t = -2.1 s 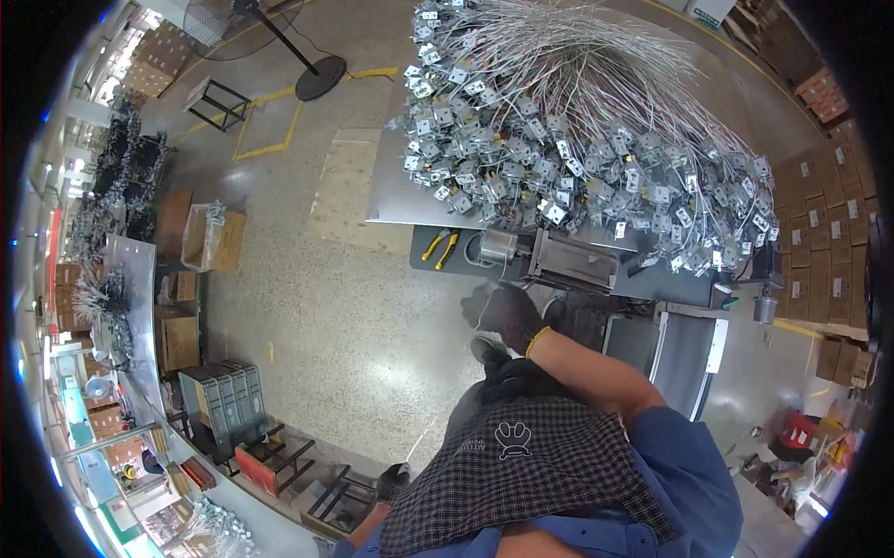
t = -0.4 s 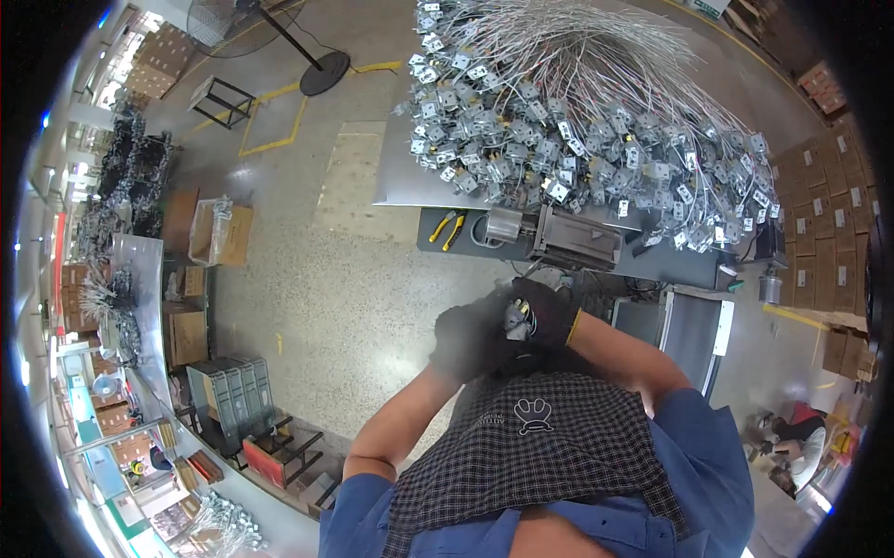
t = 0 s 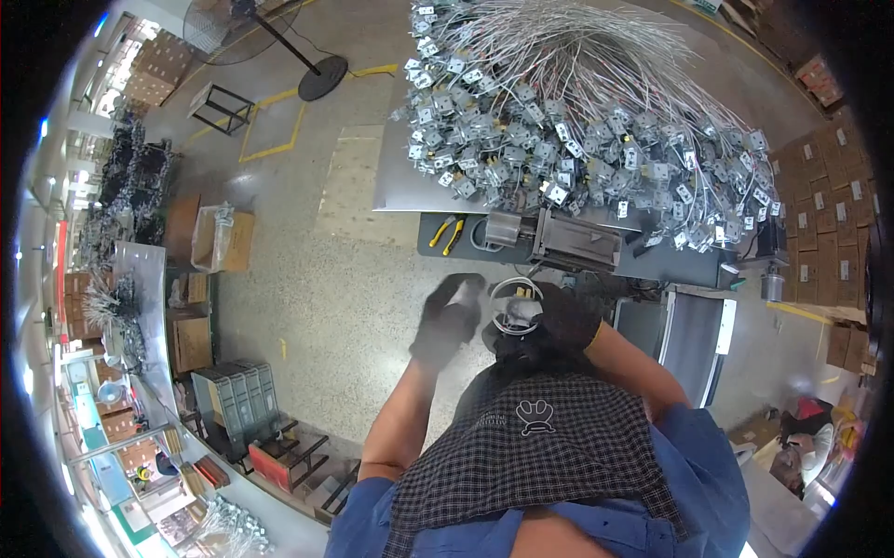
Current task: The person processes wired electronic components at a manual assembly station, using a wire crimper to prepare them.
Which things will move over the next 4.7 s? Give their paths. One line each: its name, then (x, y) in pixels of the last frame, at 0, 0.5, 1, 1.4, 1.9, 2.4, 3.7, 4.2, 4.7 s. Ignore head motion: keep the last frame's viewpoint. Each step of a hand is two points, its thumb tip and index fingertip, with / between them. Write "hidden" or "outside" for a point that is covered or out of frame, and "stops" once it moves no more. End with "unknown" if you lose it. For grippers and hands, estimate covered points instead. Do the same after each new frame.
metal thermostat with wire: (518, 308) (533, 303) (694, 307) (699, 324) (699, 378) (699, 378) hidden hidden hidden
metal thermostat with wire: hidden hidden hidden (545, 107) (518, 109) (534, 308) (452, 388) (421, 453) (490, 257)
left hand: (478, 290)/(484, 288) (517, 286)/(516, 296) (485, 202)/(490, 181) (521, 118)/(511, 94) (496, 111)/(493, 103) (515, 312)/(517, 298) (457, 393)/(453, 385) (429, 448)/(429, 441) (492, 278)/(490, 262)
right hand: (509, 308)/(497, 303) (530, 306)/(528, 286) (696, 315)/(697, 303) (699, 321)/(717, 312) (682, 323)/(700, 317) (534, 288)/(521, 259) (468, 307)/(464, 311) (490, 287)/(480, 295) (519, 246)/(521, 221)

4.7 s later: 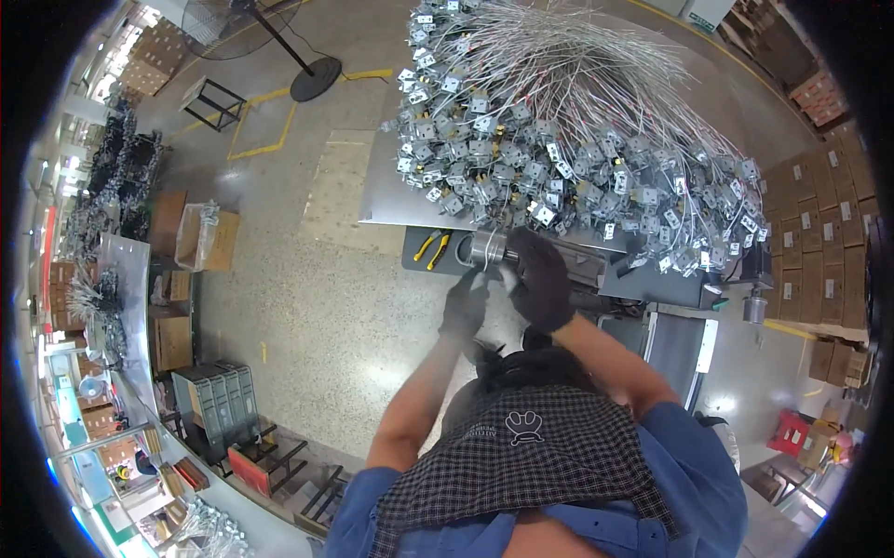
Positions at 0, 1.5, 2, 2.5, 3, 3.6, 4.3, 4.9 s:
metal thermostat with wire: (479, 276) (667, 323) (686, 360) (686, 360) hidden hidden hidden hidden
metal thermostat with wire: hidden hidden (451, 254) (435, 428) (428, 433) (479, 270) (503, 335) (676, 339)
left hand: (479, 294)/(478, 277) (425, 159)/(409, 115) (430, 268)/(449, 256) (437, 421)/(438, 412) (431, 437)/(430, 434) (474, 279)/(480, 277) (508, 349)/(496, 322) (479, 165)/(467, 134)
right hand: (509, 266)/(512, 242) (666, 330)/(672, 315) (634, 337)/(640, 323) (478, 290)/(468, 301) (481, 294)/(472, 307) (492, 262)/(490, 221) (496, 322)/(483, 309) (671, 343)/(675, 329)

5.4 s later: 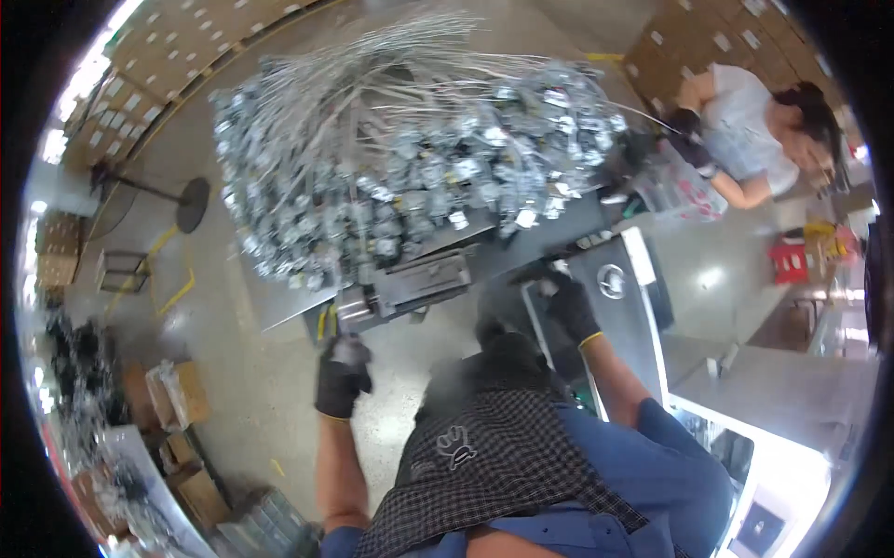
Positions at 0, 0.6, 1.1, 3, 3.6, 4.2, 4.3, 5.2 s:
metal thermostat with wire: (348, 352) (403, 486) (413, 491) (408, 480) (399, 439) (329, 342) (320, 363) (462, 328)
left hand: (369, 340)/(367, 325) (431, 481)/(426, 479) (448, 488)/(447, 484) (439, 476)/(436, 472) (431, 429)/(431, 424) (373, 329)/(367, 315) (378, 347)/(367, 328) (421, 352)/(414, 334)
right hand: (558, 299)/(555, 278) (365, 316)/(363, 326) (386, 342)/(387, 356) (370, 351)/(370, 353) (376, 328)/(379, 342) (363, 309)/(342, 275) (345, 321)/(322, 276) (487, 333)/(483, 308)

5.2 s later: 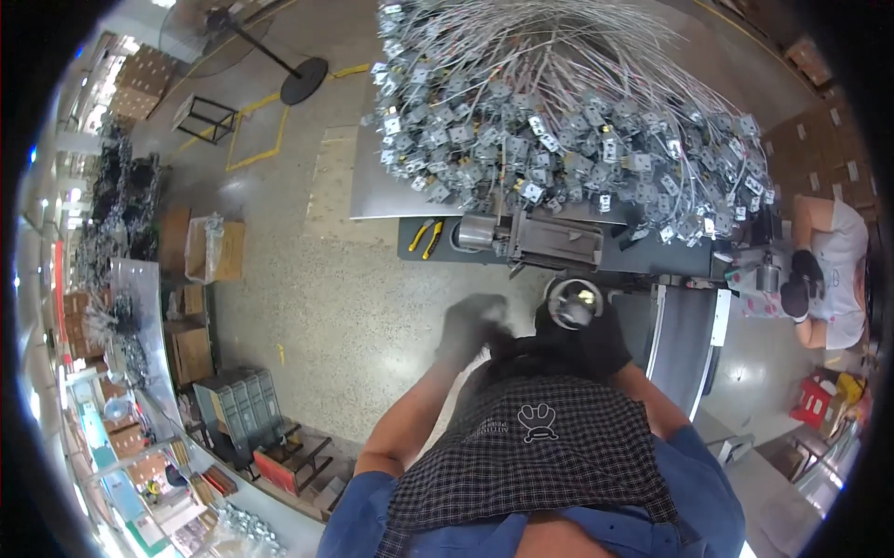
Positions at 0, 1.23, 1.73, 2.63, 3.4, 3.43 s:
metal thermostat with wire: (574, 304) (677, 375) (677, 375) hidden hidden hidden
metal thermostat with wire: hidden (425, 444) (419, 446) (441, 263) (476, 333) (478, 329)
left hand: (499, 312)/(497, 292) (436, 432)/(441, 422) (441, 435)/(442, 425) (458, 270)/(458, 257) (494, 337)/(474, 319) (494, 333)/(474, 315)
right hand: (570, 318)/(576, 293) (447, 352)/(442, 346) (454, 291)/(446, 306) (462, 247)/(450, 204) (465, 326)/(459, 319) (468, 321)/(462, 318)

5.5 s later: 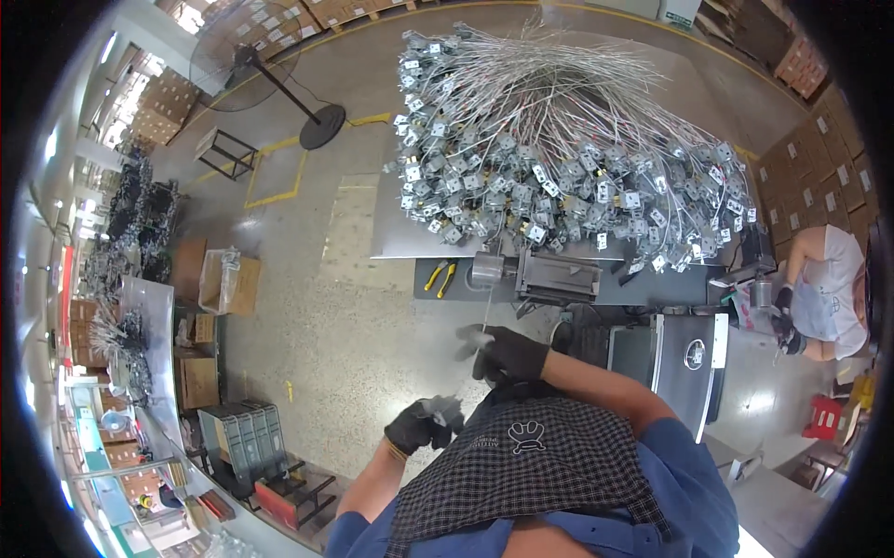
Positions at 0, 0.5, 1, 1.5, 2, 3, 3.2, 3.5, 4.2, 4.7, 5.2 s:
metal thermostat with wire: (441, 410) (429, 459) (440, 452) (479, 295) (490, 331) (641, 331) (658, 338) (694, 334) (692, 357) (692, 357) hidden
metal thermostat with wire: hidden hidden hidden hidden hidden hidden hidden hidden (451, 326) (427, 443) (436, 475)
left hand: (430, 397)/(449, 400) (444, 460)/(442, 457) (442, 471)/(441, 466) (485, 299)/(492, 296) (502, 337)/(488, 310) (465, 252)/(477, 255) (464, 247)/(484, 246) (460, 257)/(471, 250) (446, 332)/(451, 326) (432, 446)/(437, 439) (432, 476)/(435, 468)
right hand: (473, 347)/(467, 350) (469, 312)/(465, 325) (488, 305)/(481, 323) (506, 281)/(500, 261) (483, 299)/(479, 290) (636, 336)/(639, 320) (656, 349)/(661, 332) (699, 341)/(700, 327) (596, 358)/(596, 339) (454, 327)/(449, 335) (483, 301)/(476, 317)

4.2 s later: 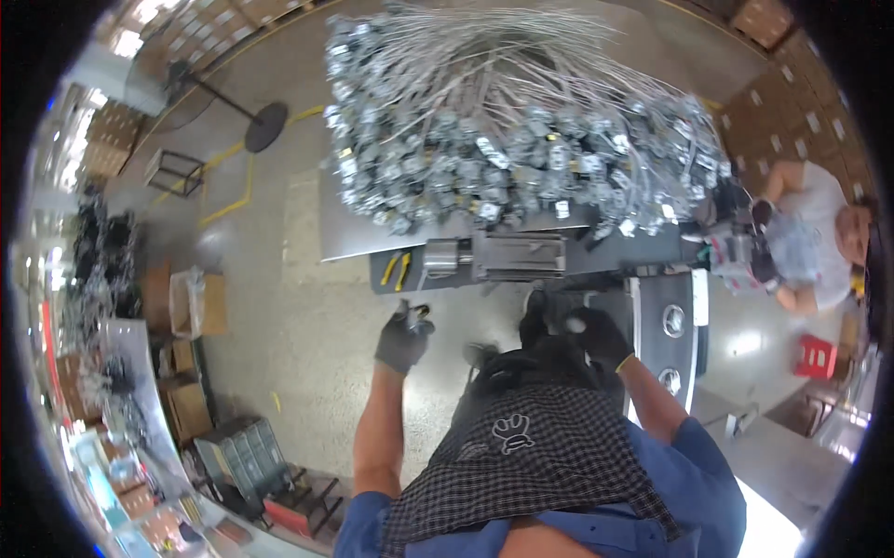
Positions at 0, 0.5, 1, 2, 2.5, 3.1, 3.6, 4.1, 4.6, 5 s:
metal thermostat with wire: (415, 318) (411, 443) (427, 471) (435, 301) (456, 343) (459, 323) (466, 320) (477, 308) (472, 317) (515, 308)
left hand: (411, 325)/(415, 318) (418, 442)/(422, 434) (426, 469)/(428, 460) (446, 315)/(445, 297) (469, 359)/(447, 336) (394, 338)/(404, 323) (440, 306)/(447, 314) (430, 306)/(446, 303) (449, 319)/(449, 319) (491, 299)/(477, 292)
right hand: (571, 332)/(569, 312) (416, 322)/(412, 331) (442, 291)/(438, 307) (424, 286)/(420, 237) (438, 324)/(434, 327) (450, 324)/(443, 318) (460, 326)/(450, 307) (478, 308)/(463, 296) (468, 312)/(463, 294) (521, 299)/(520, 282)

